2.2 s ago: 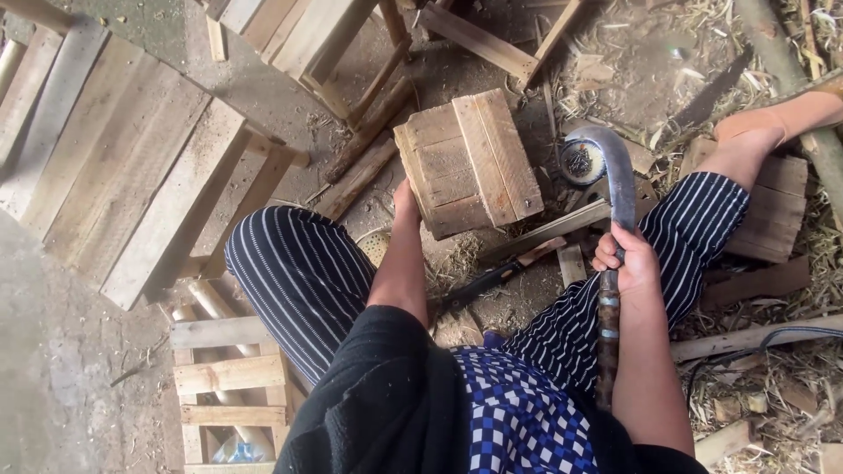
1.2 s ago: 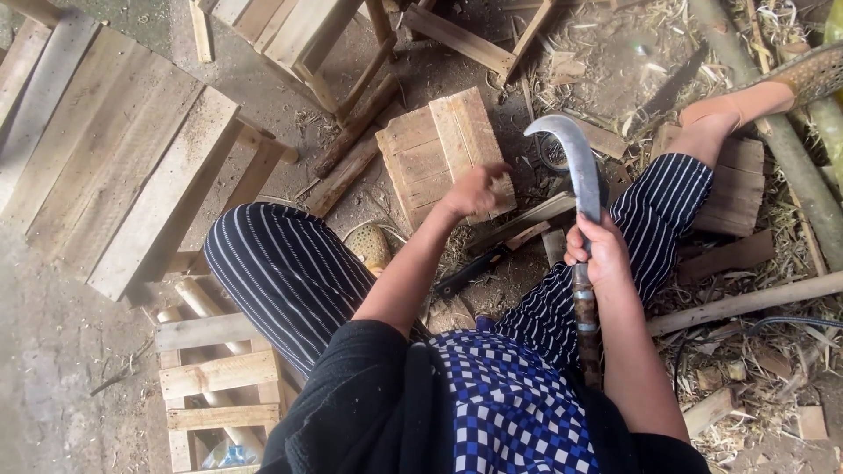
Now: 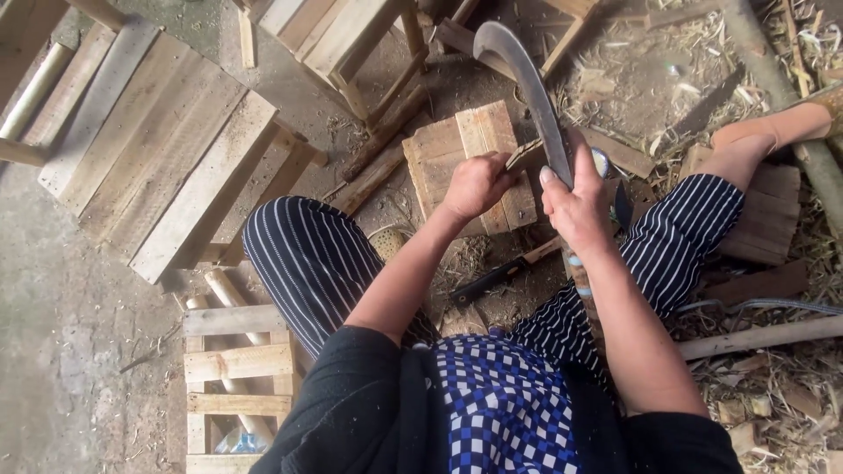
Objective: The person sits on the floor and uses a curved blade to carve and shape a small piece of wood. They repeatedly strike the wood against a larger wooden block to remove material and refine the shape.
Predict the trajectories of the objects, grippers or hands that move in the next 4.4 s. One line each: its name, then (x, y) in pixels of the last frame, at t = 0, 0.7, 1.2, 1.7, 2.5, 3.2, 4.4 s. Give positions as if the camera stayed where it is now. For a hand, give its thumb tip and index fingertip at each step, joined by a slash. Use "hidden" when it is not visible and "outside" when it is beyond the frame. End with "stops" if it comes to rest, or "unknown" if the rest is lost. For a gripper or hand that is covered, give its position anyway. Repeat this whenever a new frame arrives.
curved billhook knife with wooden handle: (564, 184) (552, 174) (543, 180) (544, 178) (531, 191) (529, 189) (565, 226)
thin greenish wooden slat: (522, 157) (523, 159) (514, 163) (509, 167) (498, 177) (501, 172) (515, 175)
left hand: (515, 178)/(511, 168) (515, 180)/(509, 169) (514, 176)/(504, 166) (514, 175)/(496, 175) (491, 193)/(477, 195) (493, 190)/(481, 190) (498, 189)/(492, 187)
right hand: (545, 164)/(559, 120) (538, 176)/(563, 132) (530, 180)/(557, 134) (525, 181)/(558, 133) (515, 194)/(541, 143) (511, 193)/(539, 141) (561, 273)/(584, 239)

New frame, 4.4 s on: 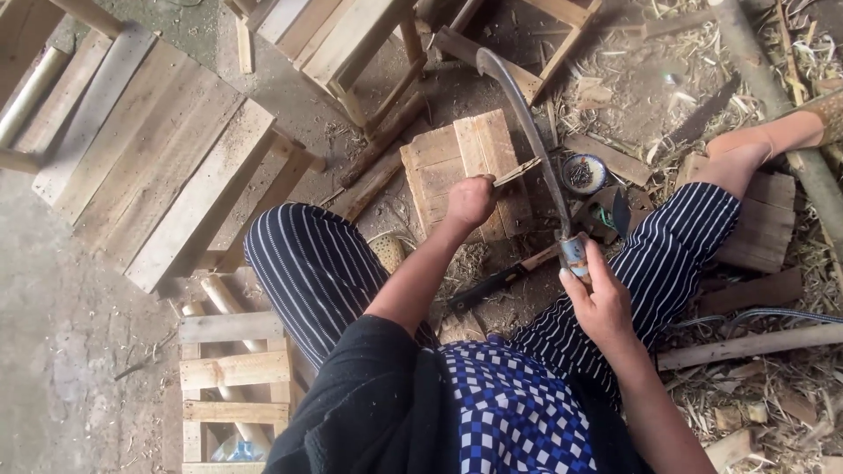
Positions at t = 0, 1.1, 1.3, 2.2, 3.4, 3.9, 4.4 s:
curved billhook knife with wooden handle: (565, 226) (558, 210) (558, 215) (565, 204) (551, 196) (537, 216) (562, 204)
thin greenish wooden slat: (514, 178) (515, 143) (514, 145) (518, 135) (521, 140) (511, 154) (523, 143)
left hand: (497, 192)/(491, 190) (499, 163)/(491, 157) (494, 162)/(487, 155) (505, 154)/(508, 136) (520, 195)/(516, 194) (492, 195)/(474, 188) (501, 180)/(498, 180)
right hand: (562, 273)/(584, 239) (554, 256)/(575, 223) (548, 256)/(567, 220) (552, 250)/(574, 211) (551, 240)/(568, 209) (537, 252)/(553, 224) (547, 253)/(572, 243)

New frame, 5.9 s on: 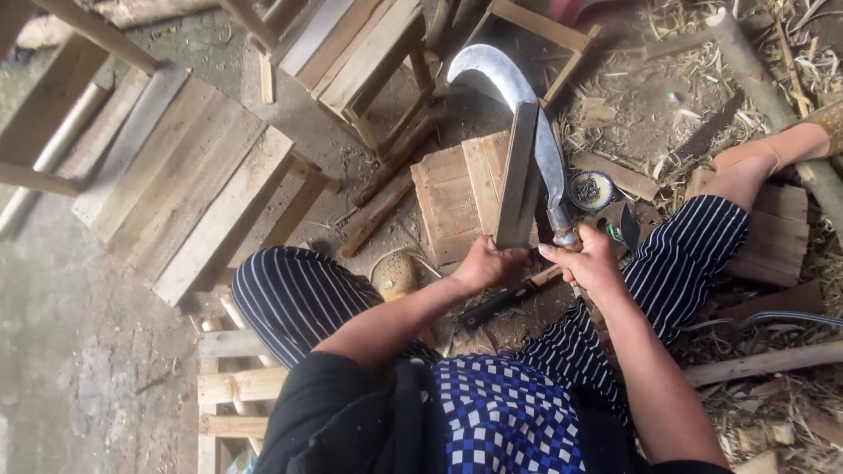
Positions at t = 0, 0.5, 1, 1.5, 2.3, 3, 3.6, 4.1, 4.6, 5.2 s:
curved billhook knife with wooden handle: (555, 204) (538, 202) (540, 218) (587, 187) (586, 205) (550, 191) (563, 188) (548, 189) (539, 192) (540, 193)
thin greenish wooden slat: (519, 176) (495, 191) (417, 163) (452, 119) (485, 167) (506, 169) (503, 174) (510, 179) stops
left hand: (511, 251)/(513, 245) (512, 260)/(503, 282) (347, 172)/(349, 173) (452, 168)/(453, 159) (485, 175)/(490, 163) (486, 176)/(493, 180) (484, 186)/(491, 179) (493, 195)/(499, 184) (496, 202)/(495, 201) (497, 202)/(493, 201)
right hand: (542, 248)/(557, 243) (532, 248)/(548, 242) (545, 252)/(557, 248) (583, 213)/(587, 204) (563, 209)/(567, 207) (527, 182)/(531, 144) (541, 180)/(546, 140) (525, 183)/(538, 140) (520, 189)/(536, 140) (521, 195)/(537, 143)

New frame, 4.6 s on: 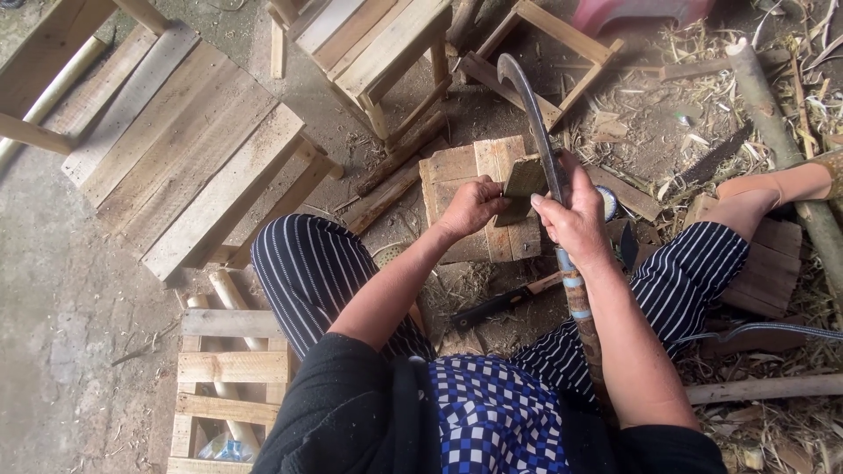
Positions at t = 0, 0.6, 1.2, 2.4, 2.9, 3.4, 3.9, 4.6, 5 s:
curved billhook knife with wooden handle: (557, 200) (557, 201) (570, 206) (559, 212) (569, 247) (561, 239) (570, 233) stops
thin greenish wooden slat: (523, 187) (521, 189) (532, 186) (518, 190) (519, 194) (510, 183) (513, 174) (545, 168) (541, 160)
left hand: (509, 206)/(507, 205) (510, 206)/(505, 205) (527, 205)/(513, 200) (505, 211)/(494, 207) (509, 209)/(500, 208) (496, 196)/(489, 195) (502, 196)/(497, 181) (490, 239)/(471, 187) (510, 208)/(504, 157)
right hand: (538, 196)/(559, 148) (539, 201)/(560, 151) (548, 208)/(571, 153) (537, 211)/(563, 163) (567, 287)/(582, 258) (557, 272)/(573, 243) (565, 270)/(584, 242) (571, 266)/(589, 243) (573, 270)/(587, 245)

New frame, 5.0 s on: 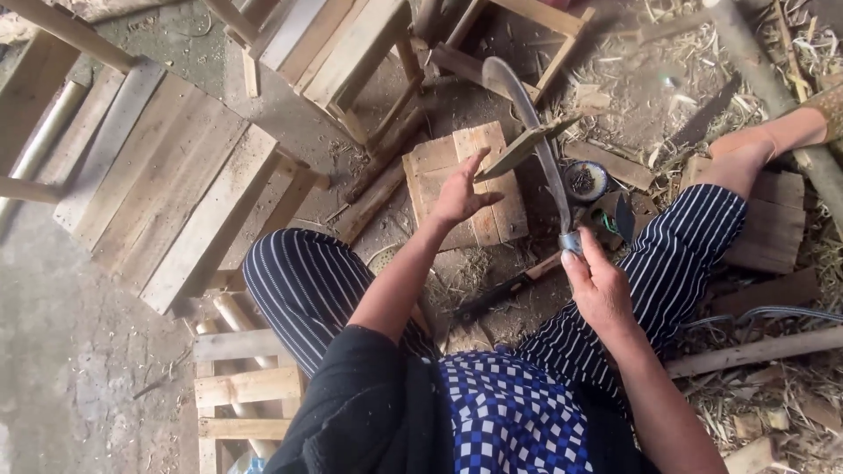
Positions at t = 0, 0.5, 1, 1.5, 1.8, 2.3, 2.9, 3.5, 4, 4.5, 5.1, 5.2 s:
curved billhook knife with wooden handle: (565, 224) (549, 212) (578, 180) (549, 218) (541, 225) (542, 229) (542, 229) (542, 229) (540, 224) (573, 200) (519, 192) (520, 194)
thin greenish wooden slat: (522, 150) (513, 144) (507, 163) (487, 162) (495, 163) (520, 177) (437, 113) (464, 147) (461, 163) (474, 143) (478, 148) (478, 148)
narrow wooden strip: hidden hidden hidden hidden hidden hidden (548, 197) (639, 135) stops
left hand: (500, 200)/(488, 150) (499, 201)/(494, 197) (506, 212)/(502, 215) (488, 206)/(486, 194) (493, 216)/(491, 202) (504, 210)/(505, 211) (446, 137)/(448, 143) (479, 175)/(475, 164) (456, 141)/(449, 131) (470, 134)/(466, 116) (469, 148)/(463, 138) (466, 147)/(460, 137)
right hand: (567, 257)/(578, 230) (549, 246)/(561, 218) (576, 200)/(578, 181) (554, 234)/(552, 227) (541, 235)/(549, 226) (533, 170)/(536, 177) (564, 178)/(566, 189) (606, 199)/(607, 201) (529, 237)/(534, 225) (551, 207)/(553, 203) (507, 211)/(512, 211) (509, 212)/(513, 210)

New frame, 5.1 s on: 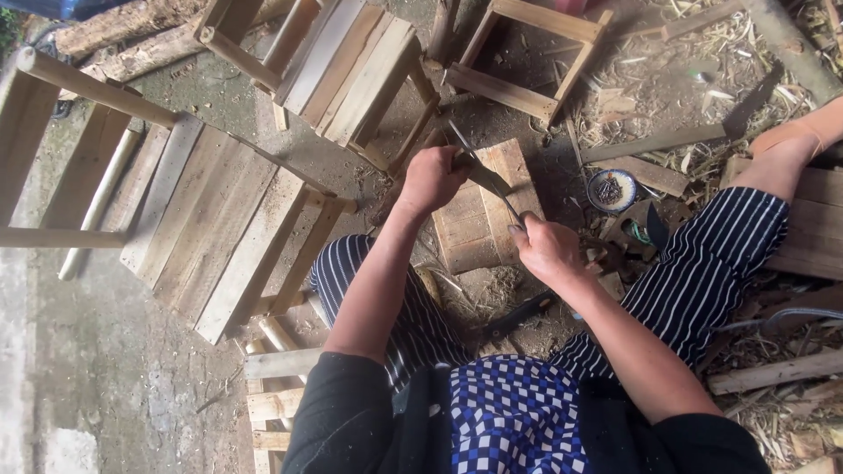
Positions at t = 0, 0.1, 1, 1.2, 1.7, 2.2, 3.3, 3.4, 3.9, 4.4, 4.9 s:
curved billhook knife with wooden handle: (518, 220) (519, 222) (520, 216) (512, 217) (524, 226) (515, 221) (522, 221) (515, 234) (518, 226) (531, 202) (527, 195)
thin greenish wooden slat: (479, 172) (479, 173) (472, 173) (470, 169) (466, 177) (468, 175) (461, 174) (463, 183) (464, 179) (475, 154) (470, 145)
left hand: (470, 174)/(463, 164) (467, 173)/(461, 163) (457, 172)/(451, 162) (456, 173)/(449, 165) (451, 174)/(443, 167) (448, 175)/(439, 175) (446, 181)/(438, 180) (445, 180)/(436, 180) (447, 183)/(438, 177) (463, 154)/(452, 152) (457, 151)/(445, 147)
right hand: (517, 231)/(523, 230) (519, 232)/(524, 229) (521, 226)/(524, 224) (520, 232)/(522, 229) (525, 230)/(530, 234) (516, 232)/(521, 233) (526, 238)/(527, 235) (520, 240)/(520, 233) (522, 234)/(524, 234) (526, 210)/(536, 214) (522, 212)/(528, 214)

